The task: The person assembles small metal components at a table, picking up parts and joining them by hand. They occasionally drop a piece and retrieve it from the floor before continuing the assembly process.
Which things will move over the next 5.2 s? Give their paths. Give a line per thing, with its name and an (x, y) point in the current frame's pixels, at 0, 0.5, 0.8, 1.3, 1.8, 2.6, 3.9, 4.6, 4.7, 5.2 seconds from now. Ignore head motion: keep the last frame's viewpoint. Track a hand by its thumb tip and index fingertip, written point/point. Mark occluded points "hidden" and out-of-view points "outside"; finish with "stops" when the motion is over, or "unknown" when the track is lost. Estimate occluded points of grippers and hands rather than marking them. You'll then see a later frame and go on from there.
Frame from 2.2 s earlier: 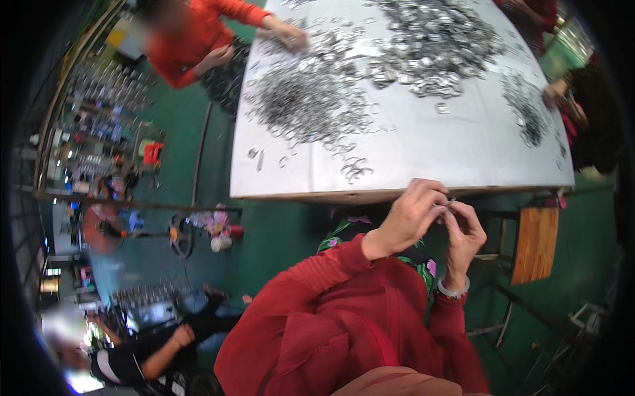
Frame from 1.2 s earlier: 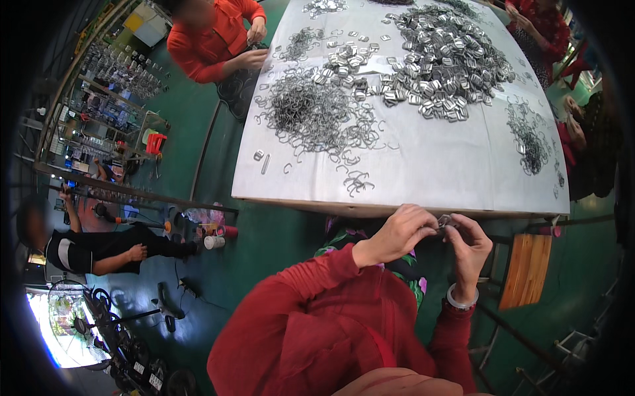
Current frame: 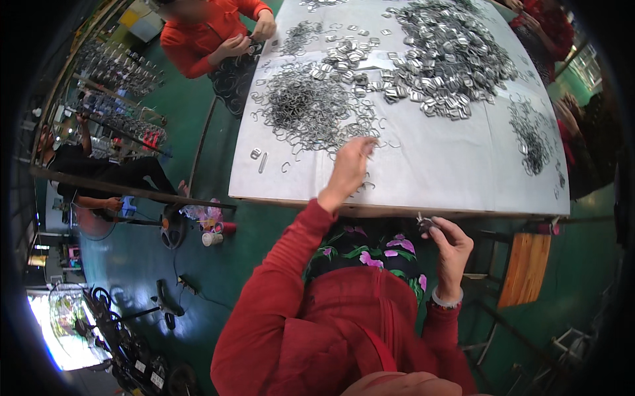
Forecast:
chain of linked metal buckles: (425, 223) (434, 234) (437, 234) (431, 235) (432, 241) (429, 228) (427, 239) (427, 235) (426, 236) (422, 233)
silver metal buckle: hidden hidden hidden hidden (448, 155) (439, 226) hidden hidden hidden hidden
curved wire clip: (375, 144) (425, 234) hidden hidden hidden hidden hidden hidden hidden hidden
left hand: (372, 150)/(373, 147) (427, 238)/(423, 233) (433, 236)/(432, 232) (426, 237)/(428, 236) (426, 247)/(430, 242) (410, 223)/(410, 204) (344, 149)/(343, 147) (421, 237)/(422, 231) (422, 239)/(423, 234) (417, 231)/(422, 228)
right hand: (432, 230)/(432, 219) (441, 237)/(444, 227) (436, 240)/(440, 230) (471, 131)/(469, 127) (449, 159)/(449, 154) (441, 233)/(449, 222) (448, 242)/(455, 233) (430, 240)/(434, 233) (428, 240)/(431, 234) (450, 115)/(451, 96)

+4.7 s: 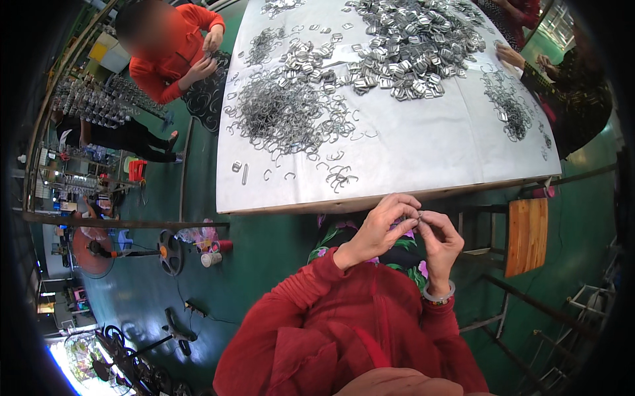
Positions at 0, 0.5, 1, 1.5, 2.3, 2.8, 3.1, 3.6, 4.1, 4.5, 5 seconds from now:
chain of linked metal buckles: (418, 219) (413, 217) (401, 192) (415, 196) (452, 243) hidden hidden hidden hidden hidden hidden
silver metal buckle: hidden (420, 85) (418, 127) (415, 187) (415, 187) (415, 187) (415, 187) (415, 187) (415, 187) (415, 187) hidden
left hand: (414, 223)/(414, 217) (407, 216)/(412, 211) (396, 186)/(396, 185) (411, 189)/(413, 184) (454, 235)/(454, 232) (493, 247)/(497, 244) (442, 227)/(432, 226) (372, 292)/(363, 293) (296, 289)/(303, 291) (308, 316)/(311, 317) (312, 363)/(316, 361)
right hand: (420, 223)/(422, 216) (423, 96)/(421, 77) (420, 131)/(420, 128) (486, 150)/(480, 143) (461, 233)/(453, 222) (487, 232)/(485, 238) (517, 217)/(519, 239) (468, 251)/(468, 255) (407, 240)/(407, 245) (408, 207)/(408, 210) (377, 205)/(378, 205)

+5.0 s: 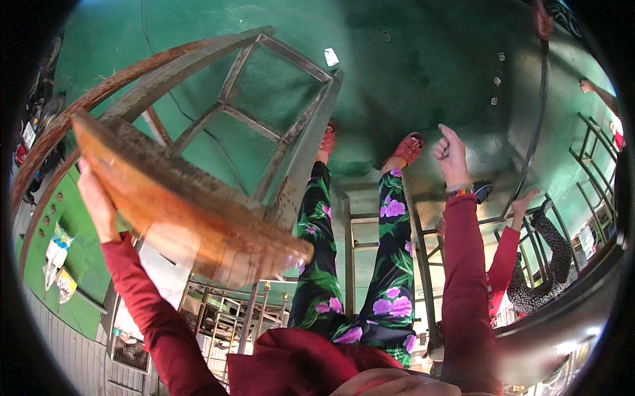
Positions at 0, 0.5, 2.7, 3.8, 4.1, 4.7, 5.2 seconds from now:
silver metal buckle: (494, 101) (494, 101) (497, 109) (507, 79) hidden hidden hidden
silver metal buckle: (497, 81) (497, 81) (500, 109) (508, 79) hidden hidden hidden
left hand: (81, 167)/(93, 155) (73, 161)/(83, 147) (135, 104)/(120, 101) (149, 121)/(125, 115) (152, 159)/(127, 149) (173, 252)/(128, 219) (221, 181)/(170, 156)
right hand: (444, 128)/(441, 126) (430, 92)/(431, 89) (501, 105)/(502, 103) (512, 69)/(510, 66) (501, 61)/(507, 67) (440, 117)/(443, 121) (353, 317)/(363, 313)

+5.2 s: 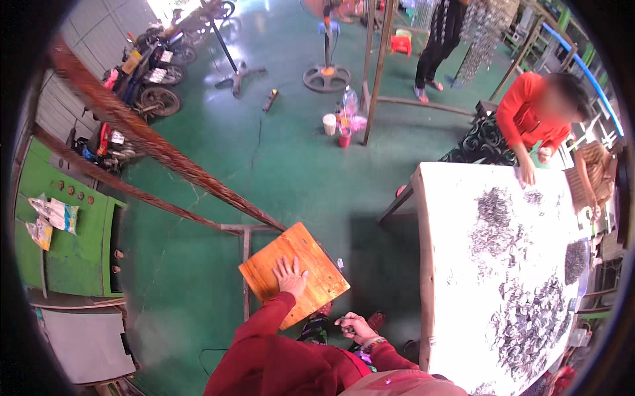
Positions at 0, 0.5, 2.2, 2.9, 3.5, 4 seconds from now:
chain of linked metal buckles: hidden hidden (452, 383) (453, 379) (459, 367) (455, 345)
left hand: (307, 272)/(294, 257) (339, 305)/(334, 302) (462, 318)/(463, 315) (468, 274)/(465, 271) (498, 270)/(497, 269) (463, 281)/(464, 282)
right hand: (343, 324)/(348, 321) (439, 353)/(429, 352) (451, 386)/(452, 386) (456, 386)/(460, 381) (461, 370)/(464, 367) (459, 349)/(462, 345)

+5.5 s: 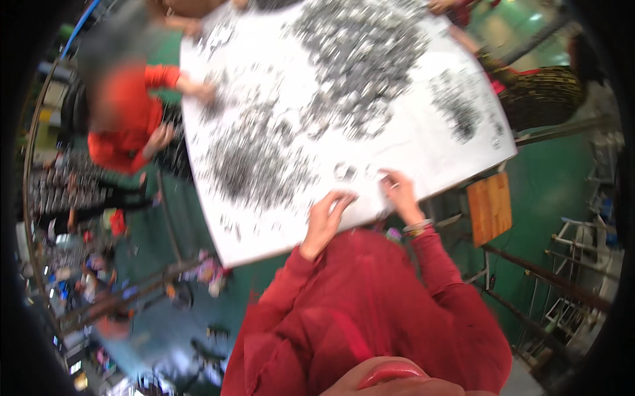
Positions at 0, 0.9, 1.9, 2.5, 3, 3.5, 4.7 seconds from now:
chain of linked metal buckles: hidden (409, 177) (403, 185) (387, 180) (369, 185) (345, 194) (402, 168)
left hand: (348, 200)/(352, 196) (402, 184)/(400, 185) (308, 162)/(308, 161) (328, 152)/(329, 148) (365, 184)/(363, 181) (338, 194)/(339, 190) (353, 168)/(353, 166)
right hand: (385, 182)/(379, 173) (413, 178)/(411, 169) (409, 184)/(410, 173) (394, 179)/(395, 171) (376, 185)/(373, 178) (356, 174)/(348, 168) (410, 169)/(411, 160)

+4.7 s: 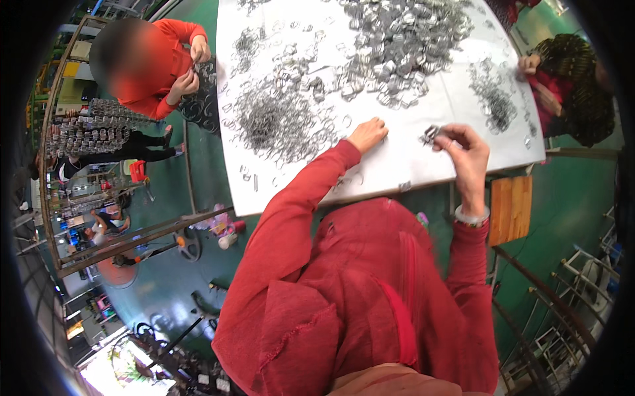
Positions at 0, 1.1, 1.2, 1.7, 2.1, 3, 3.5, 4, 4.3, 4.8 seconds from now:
chain of linked metal buckles: (431, 136) (408, 143) (396, 137) (326, 132) (345, 146) (431, 159) (417, 171) (404, 209) (401, 236) (393, 241)
silver metal buckle: hidden hidden hidden (368, 130) (380, 124) hidden hidden hidden hidden hidden
left hand: (380, 135)/(381, 133) (406, 139)/(405, 128) (387, 132)/(391, 123) (318, 132)/(315, 127) (340, 147)/(336, 142) (350, 120)/(347, 121) (357, 107)/(354, 101) (392, 209)/(393, 203) (395, 253)/(393, 247) (391, 248)/(391, 241)
right hand: (440, 139)/(441, 129) (414, 141)/(416, 131) (414, 133)/(410, 122) (368, 132)/(367, 126) (379, 127)/(378, 116) (465, 160)/(468, 143) (454, 179)/(451, 172) (428, 202)/(426, 193) (413, 235)/(414, 220) (399, 242)/(398, 239)

